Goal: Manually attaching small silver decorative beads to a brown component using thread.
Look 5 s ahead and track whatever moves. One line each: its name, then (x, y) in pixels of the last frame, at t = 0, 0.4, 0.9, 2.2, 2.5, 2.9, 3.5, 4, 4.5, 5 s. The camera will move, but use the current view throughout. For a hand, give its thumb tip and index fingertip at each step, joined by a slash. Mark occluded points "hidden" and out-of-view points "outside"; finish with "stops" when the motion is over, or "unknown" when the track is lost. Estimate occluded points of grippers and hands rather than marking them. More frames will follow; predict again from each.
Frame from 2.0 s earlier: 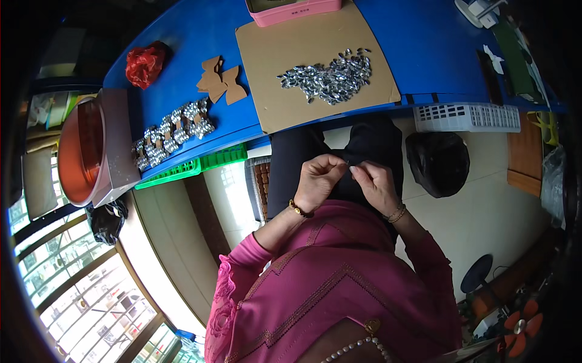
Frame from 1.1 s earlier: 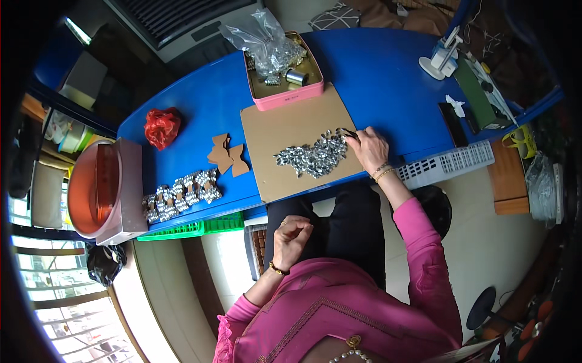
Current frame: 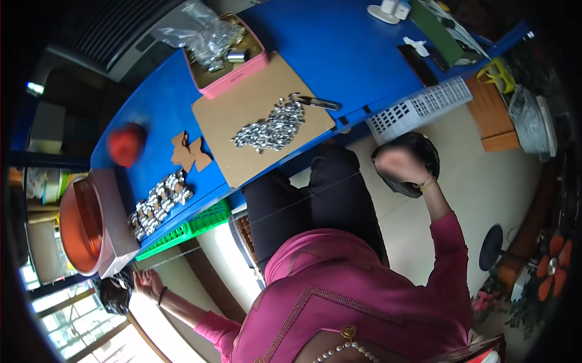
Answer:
brown bow-shaped piece: hidden hidden hidden hidden (194, 152) (195, 154) (262, 179) (289, 196) (277, 200) (279, 200)
needle with thin thread: (264, 218) (285, 215) (289, 223) hidden hidden hidden hidden (305, 197) (285, 193) (287, 191)
left hand: (132, 272)/(137, 279) (137, 284)/(142, 291) (141, 278)/(145, 285) (180, 151)/(175, 154) (190, 145)/(180, 149) (190, 149)/(183, 152) (264, 189)/(260, 186) (296, 198)/(292, 193) (283, 197)/(282, 191) (284, 197)/(284, 191)
right hand: (382, 162)/(382, 168) (403, 154)/(401, 157) (407, 157)/(406, 163) (459, 228)/(451, 234) (428, 195)/(427, 201) (408, 185)/(407, 188) (344, 178)/(341, 173) (302, 182)/(302, 184) (293, 195)/(292, 191) (295, 196)/(291, 192)

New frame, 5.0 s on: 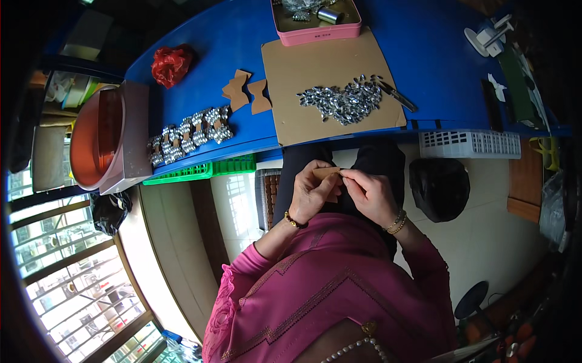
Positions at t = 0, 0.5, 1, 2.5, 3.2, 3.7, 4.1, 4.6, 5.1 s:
brown bow-shaped piece: (327, 175) (329, 187) hidden (326, 190) (230, 194) (225, 199) stops
needle with thin thread: (341, 171) (341, 180) (353, 172) (353, 184) (367, 200) stops
left hand: (334, 174)/(336, 168) (336, 184)/(337, 181) (342, 201)/(348, 196) (334, 184)/(335, 181) (227, 178)/(226, 178) (220, 180)/(219, 182) (222, 182)/(220, 183) (219, 179)/(218, 181) (223, 183)/(221, 179)
right hand: (347, 178)/(345, 173) (348, 180)/(348, 179) (357, 158)/(354, 163) (362, 185)/(364, 184) (474, 219)/(471, 220) (473, 214)/(472, 213) (473, 213)/(472, 209) (476, 215)/(475, 211) (479, 215)/(477, 212)

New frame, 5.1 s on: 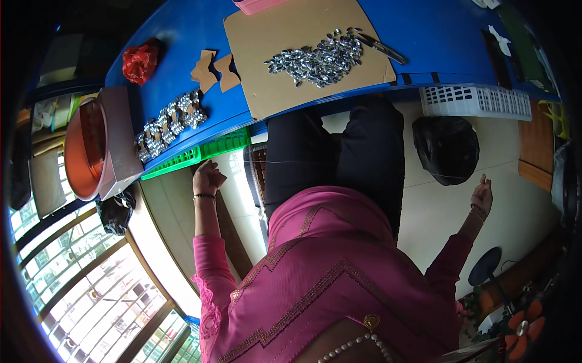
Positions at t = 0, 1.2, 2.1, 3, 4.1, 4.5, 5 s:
brown bow-shaped piece: (217, 179) (222, 177) (225, 177) (304, 173) (313, 179) (314, 181) (315, 184)
needle with thin thread: (364, 168) (307, 164) (308, 164) (323, 161) (328, 167) stops
left hand: (213, 165)/(211, 162) (213, 163)/(215, 159) (216, 160)/(215, 162) (312, 163)/(315, 160) (318, 168)/(322, 162) unknown
right hand: (489, 180)/(488, 177) (488, 180)/(488, 179) (488, 185)/(487, 179) (331, 161)/(330, 159) (335, 169)/(333, 166) (337, 169)/(333, 167) (340, 170)/(333, 165)

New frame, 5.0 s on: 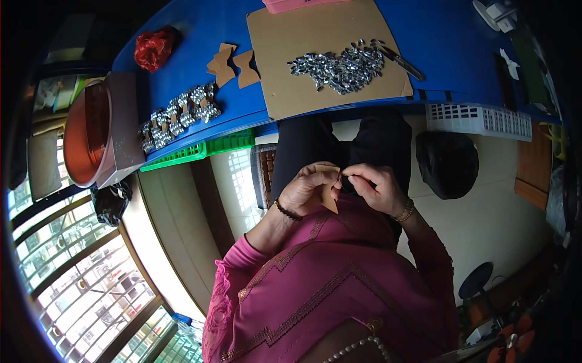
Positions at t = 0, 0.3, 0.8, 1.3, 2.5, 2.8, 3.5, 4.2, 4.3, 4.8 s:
brown bow-shaped piece: (328, 189) (330, 190) (332, 192) (336, 197) hidden hidden (285, 154) stops
needle with thin thread: (341, 173) (341, 174) (343, 179) hidden hidden hidden (338, 109) (339, 114) (339, 114) (344, 121)
right hand: (354, 177)/(348, 171) (354, 178)/(348, 172) (354, 178)/(350, 174) (353, 179)/(350, 173) (484, 232)/(482, 229) (456, 198)/(457, 195) (349, 117)/(348, 112) (348, 123)/(346, 114) (348, 124)/(345, 115) (348, 124)/(345, 123)

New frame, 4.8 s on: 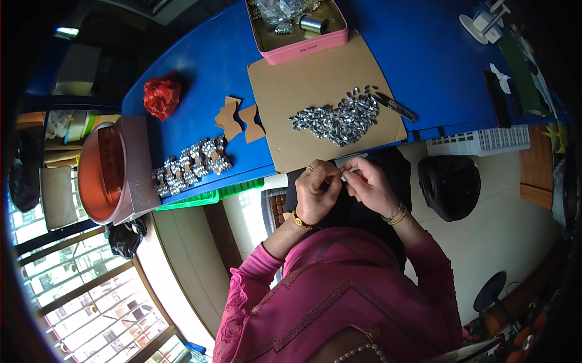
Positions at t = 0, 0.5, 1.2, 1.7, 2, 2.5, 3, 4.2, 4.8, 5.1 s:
needle with thin thread: (344, 172) (349, 181) (344, 156) (331, 156) (331, 156) (333, 156) (338, 154) stops
left hand: (337, 175)/(337, 173) (343, 192)/(349, 190) (314, 139)/(314, 134) (322, 156)/(327, 150) (319, 154)/(329, 151) (321, 153)/(332, 155) (331, 156)/(332, 158) (308, 132)/(308, 128) (326, 151)/(333, 151) (324, 151)/(331, 148)
right hand: (347, 174)/(345, 172) (349, 174)/(348, 176) (346, 158)/(347, 159) (341, 164)/(337, 157) (342, 166)/(338, 157) (343, 164)/(341, 158) (342, 161)/(345, 161) (342, 155)/(343, 157) (343, 159)/(340, 154) (345, 159)/(342, 155)

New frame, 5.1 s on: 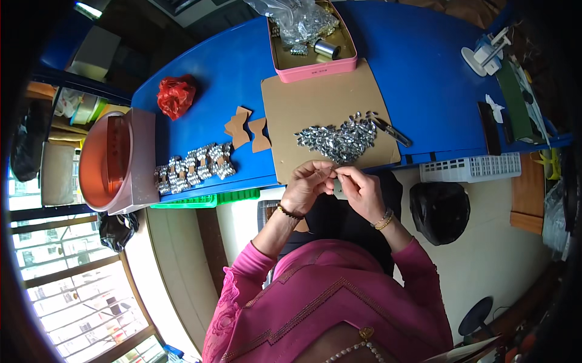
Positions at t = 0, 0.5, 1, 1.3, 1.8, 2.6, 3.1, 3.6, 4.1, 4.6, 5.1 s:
needle with thin thread: (336, 170) (334, 170) (336, 176) (338, 181) (333, 174) (326, 163) (328, 164) (329, 172) (336, 179) (337, 173) (323, 165)
left hand: (324, 167)/(330, 165) (327, 170)/(328, 168) (330, 177)/(330, 176) (335, 192)/(338, 191) (309, 151)/(310, 147) (321, 164)/(320, 162) (323, 166)/(320, 163) (324, 173)/(322, 173) (320, 174)/(322, 171) (312, 151)/(312, 148) (312, 161)/(314, 161)
right hand: (343, 175)/(340, 172) (343, 177)/(340, 171) (339, 178)/(339, 176) (343, 173)/(343, 172) (341, 174)/(341, 178) (335, 172)/(332, 163) (337, 173)/(333, 165) (334, 176)/(333, 175) (342, 173)/(343, 175) (337, 173)/(339, 177) (331, 170)/(329, 166)

